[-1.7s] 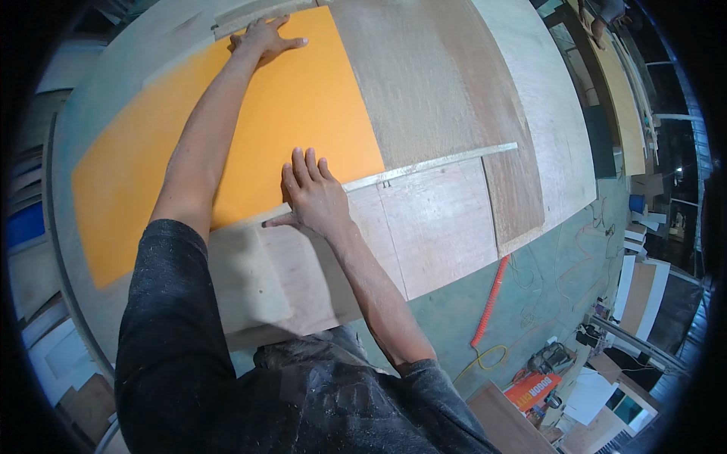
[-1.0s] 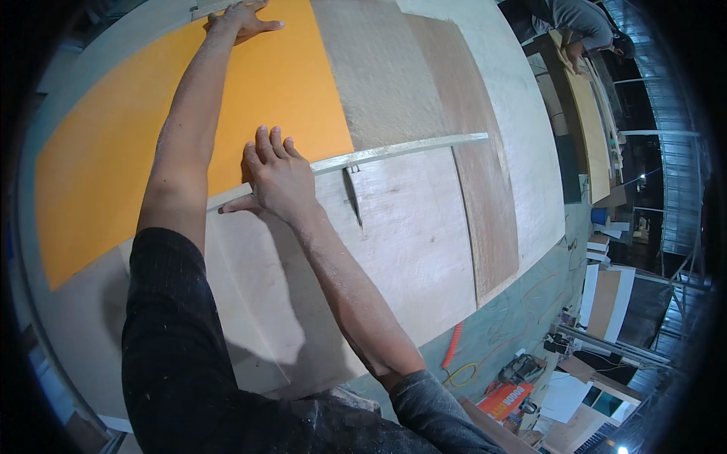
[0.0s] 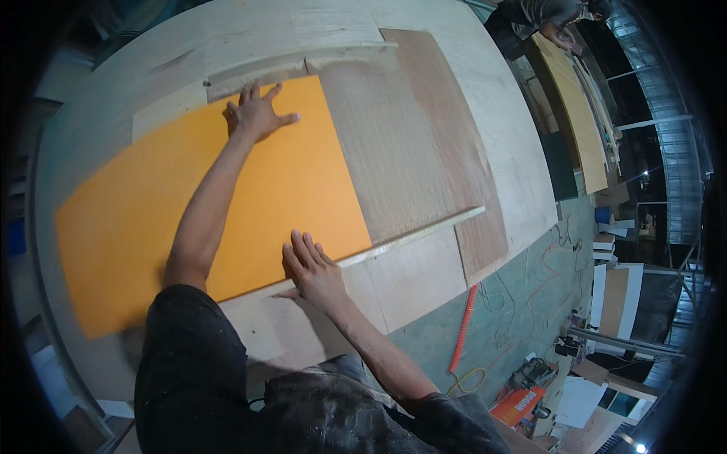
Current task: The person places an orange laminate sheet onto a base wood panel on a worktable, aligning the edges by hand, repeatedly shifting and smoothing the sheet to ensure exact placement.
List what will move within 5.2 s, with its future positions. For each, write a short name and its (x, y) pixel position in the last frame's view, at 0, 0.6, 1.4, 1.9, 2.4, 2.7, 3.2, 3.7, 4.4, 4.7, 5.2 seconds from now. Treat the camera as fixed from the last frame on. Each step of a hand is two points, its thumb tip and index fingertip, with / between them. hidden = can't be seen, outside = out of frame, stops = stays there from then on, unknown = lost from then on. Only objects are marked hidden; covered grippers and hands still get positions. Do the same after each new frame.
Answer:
orange laminate sheet: (216, 199) (222, 265) (231, 256) (226, 252) (223, 250) (219, 248) (228, 248) (223, 258) (215, 252) (203, 255) (213, 255)
plywood sled with wooden rails: (369, 153) (396, 221) (408, 239) stops
left hand: (295, 121)/(276, 85) (322, 188)/(300, 145) (255, 164)/(224, 145) (245, 154)/(220, 152) (243, 149)/(214, 146) (231, 143)/(208, 143) (247, 143)/(219, 139) (231, 152)/(201, 141) (131, 340)/(142, 332) (118, 353)/(120, 338) (126, 344)/(127, 332)
right hand: (281, 296)/(289, 244) (313, 351)/(317, 313) (381, 285)/(386, 287) (373, 287)/(384, 294) (375, 285)/(384, 291) (376, 282)/(381, 288) (380, 277)/(385, 283) (375, 288)/(378, 285) (395, 270)/(395, 277) (387, 271)/(388, 277) (387, 267)/(393, 267)

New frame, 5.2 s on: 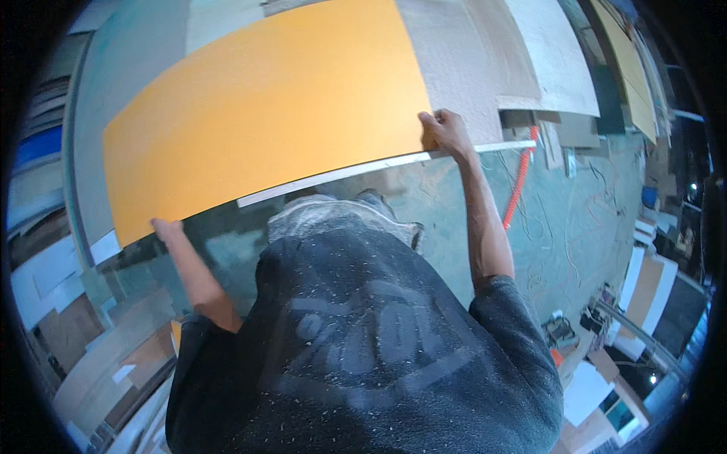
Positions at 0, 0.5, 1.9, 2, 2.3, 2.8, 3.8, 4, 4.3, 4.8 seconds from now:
orange laminate sheet: (256, 111) (263, 109) (265, 117) (267, 116) (264, 117) (258, 109) (269, 94) (268, 92) (271, 89) (274, 91)
plywood sled with wooden rails: (440, 62) (440, 62) (440, 62) (440, 62) (440, 62) (440, 62) (431, 47) stops
left hand: (151, 205)/(156, 195) (147, 214)/(151, 205) (145, 218)/(151, 211) (145, 219)/(151, 211) (150, 219)/(157, 211) (190, 113)/(168, 125) (351, 31)/(331, 6) (349, 28)/(330, 3) unknown
right hand: (422, 114)/(430, 123) (418, 119)/(429, 123) (418, 124)/(428, 129) (418, 124)/(428, 129) (418, 124)/(430, 129) (378, 157)/(393, 129) (346, 150)/(341, 128) (345, 147)/(339, 124) (338, 150)/(339, 119) (337, 162)/(339, 115)

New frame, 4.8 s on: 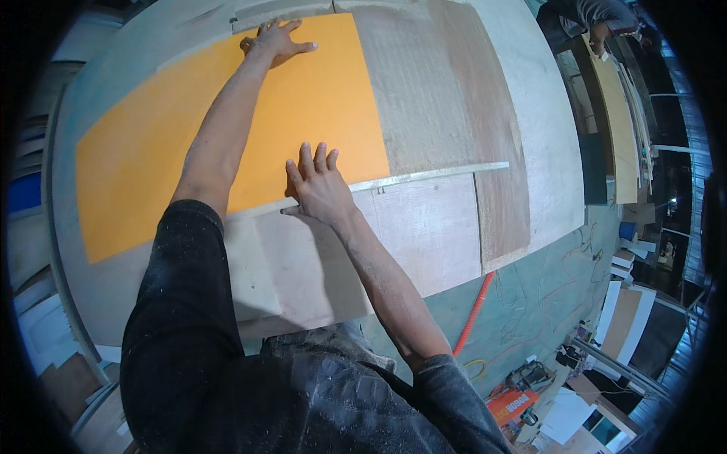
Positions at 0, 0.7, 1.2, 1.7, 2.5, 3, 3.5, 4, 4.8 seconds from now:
orange laminate sheet: (233, 125) (227, 124) (219, 126) (202, 143) (209, 140) (210, 124) (203, 130) (220, 125) (227, 131)
plywood sled with wooden rails: (398, 82) (391, 82) (395, 93) (383, 81) (377, 53) (390, 46) stops
left hand: (313, 48)/(297, 19) (303, 48)/(285, 18) (326, 44)/(304, 13) (322, 51)/(303, 22) (322, 61)/(306, 36) (269, 66)/(254, 44) (117, 215)/(131, 215) stops
right hand: (287, 210)/(291, 158) (285, 213)/(287, 157) (300, 214)/(302, 160) (300, 222)/(296, 169) (302, 203)/(289, 170) (288, 198)/(309, 154) (362, 145)/(377, 153) (370, 142)/(380, 146) (381, 142)/(385, 145)

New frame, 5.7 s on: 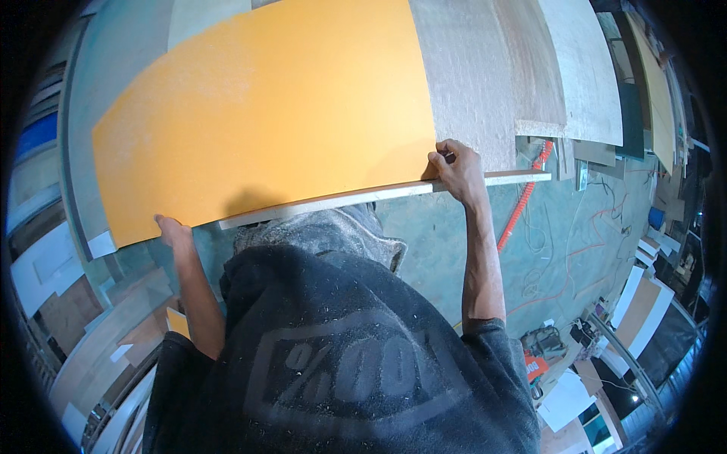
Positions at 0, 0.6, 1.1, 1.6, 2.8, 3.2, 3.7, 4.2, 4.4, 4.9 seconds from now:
orange laminate sheet: (264, 113) (263, 112) (256, 114) (256, 103) (252, 32) (244, 1) outside outside stops
plywood sled with wooden rails: (454, 82) (454, 82) (454, 82) (454, 82) outside outside outside outside outside outside
left hand: (154, 214)/(164, 211) (155, 213)/(170, 220) (161, 210)/(177, 209) (349, 60)/(333, 20) unknown
right hand: (433, 156)/(437, 150) (437, 156)/(442, 151) (438, 157)/(442, 152) (332, 193)/(338, 150) (300, 91)/(305, 50) (292, 52)/(299, 9) (293, 28)/outside (300, 20)/outside (298, 23)/outside (297, 26)/outside

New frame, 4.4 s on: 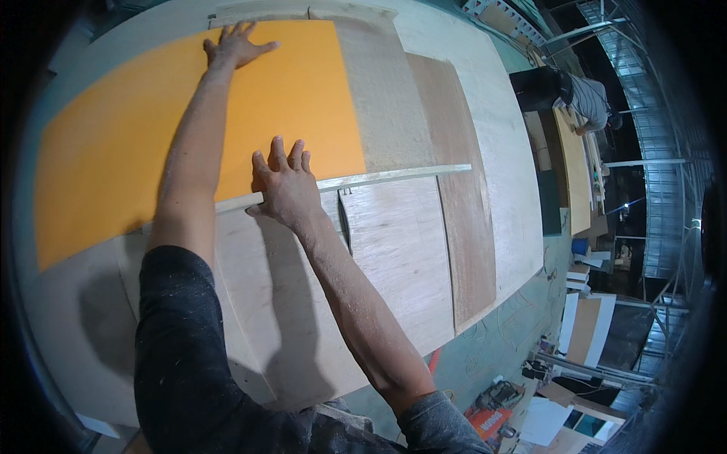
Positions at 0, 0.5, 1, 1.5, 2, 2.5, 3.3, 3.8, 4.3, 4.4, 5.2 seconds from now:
plywood sled with wooden rails: (376, 89) (376, 79) (382, 71) (388, 71) (393, 81) (393, 81) (393, 81) (393, 81) (393, 81) (393, 81) (391, 71)
left hand: (276, 50)/(257, 20) (277, 50)/(256, 19) (283, 58)/(262, 27) (293, 57)/(272, 28) (89, 181)/(82, 204) (84, 195)/(93, 196) (82, 199)/(92, 198) (84, 200)/(94, 203) (120, 110)/(93, 120) (208, 54)/(191, 41) (300, 73)/(301, 39)
right hand: (255, 210)/(261, 152) (256, 215)/(262, 154) (266, 199)/(262, 159) (261, 198)/(265, 159) (350, 165)/(363, 173) (363, 151)/(366, 155) (367, 161)/(371, 165) (369, 163)/(373, 168) (314, 186)/(330, 151) (274, 196)/(288, 149) (253, 184)/(248, 159)

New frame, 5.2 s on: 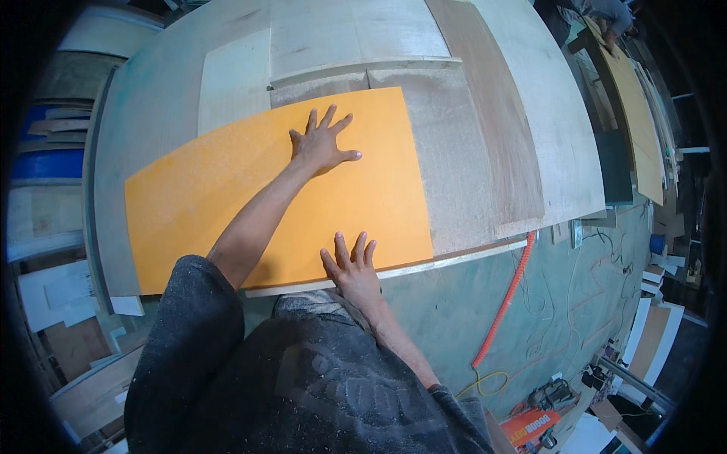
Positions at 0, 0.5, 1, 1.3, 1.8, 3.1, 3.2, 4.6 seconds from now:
orange laminate sheet: (279, 193) (283, 189) (272, 186) (270, 190) (267, 187) (262, 200) (262, 201) (270, 188)
plywood sled with wooden rails: (442, 162) (444, 169) (437, 178) (436, 184) (436, 190) (422, 168) (423, 170) (451, 167)
left hand: (357, 160)/(349, 117) (356, 153)/(347, 111) (353, 148)/(340, 104) (353, 153)/(338, 110) (345, 149)/(325, 106) (347, 127)/(317, 97) (347, 127)/(317, 96) (182, 264)/(185, 268)
right hand: (333, 270)/(325, 251) (333, 266)/(326, 247) (330, 279)/(323, 247) (330, 286)/(322, 248) (329, 287)/(319, 248) (347, 294)/(333, 256) (348, 294)/(333, 256) (417, 235)/(437, 233)

